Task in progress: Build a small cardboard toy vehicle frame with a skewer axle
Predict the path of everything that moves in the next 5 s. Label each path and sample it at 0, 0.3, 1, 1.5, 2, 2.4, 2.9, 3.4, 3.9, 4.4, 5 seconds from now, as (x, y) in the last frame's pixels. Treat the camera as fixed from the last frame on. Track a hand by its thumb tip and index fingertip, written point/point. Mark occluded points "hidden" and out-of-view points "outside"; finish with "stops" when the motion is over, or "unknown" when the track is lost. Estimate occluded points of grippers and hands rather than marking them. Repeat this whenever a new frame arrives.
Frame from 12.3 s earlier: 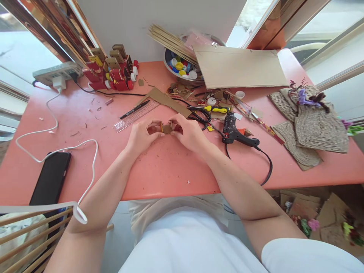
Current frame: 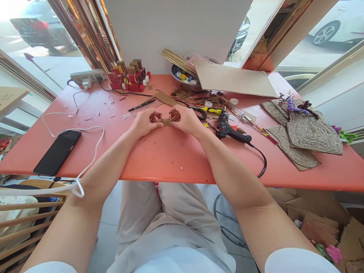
small folded cardboard frame with yellow side: (166, 121) (166, 122) (166, 122) (165, 122) (167, 123) (167, 123) (167, 122) (166, 122) (164, 115) (165, 127) (167, 129)
left hand: (163, 126)/(160, 119) (163, 126)/(159, 120) (163, 126)/(159, 121) (163, 126)/(160, 121) (163, 127)/(166, 118) (164, 127)/(163, 118) (165, 126)/(162, 119) (165, 126)/(163, 119) (164, 116)/(163, 112) (170, 125)/(169, 122) (168, 126)/(165, 123)
right hand: (166, 124)/(167, 118) (169, 125)/(167, 118) (169, 125)/(168, 118) (170, 125)/(167, 119) (171, 126)/(169, 119) (170, 125)/(168, 120) (169, 125)/(168, 120) (169, 126)/(169, 119) (165, 123)/(172, 117) (167, 124)/(168, 123) (166, 124)/(166, 126)

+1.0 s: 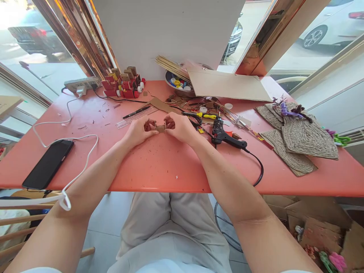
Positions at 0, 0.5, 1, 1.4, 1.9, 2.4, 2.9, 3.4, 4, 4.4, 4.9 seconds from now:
small folded cardboard frame with yellow side: (161, 128) (160, 128) (162, 129) (162, 128) (162, 128) (162, 128) (158, 121) (159, 134) (162, 136) (164, 135) (165, 137)
left hand: (158, 132)/(154, 126) (158, 132)/(155, 126) (159, 133)/(161, 123) (159, 132)/(158, 124) (160, 132)/(157, 125) (160, 132)/(158, 124) (158, 123)/(157, 118) (164, 131)/(164, 129) (162, 133)/(159, 129) (161, 127)/(159, 129) (165, 128)/(166, 141)
right hand: (165, 130)/(163, 124) (166, 130)/(162, 125) (166, 132)/(164, 125) (166, 131)/(163, 126) (164, 131)/(163, 126) (165, 131)/(164, 125) (159, 130)/(166, 123) (161, 130)/(162, 130) (161, 130)/(161, 133) (164, 128)/(163, 133) (168, 131)/(159, 133)

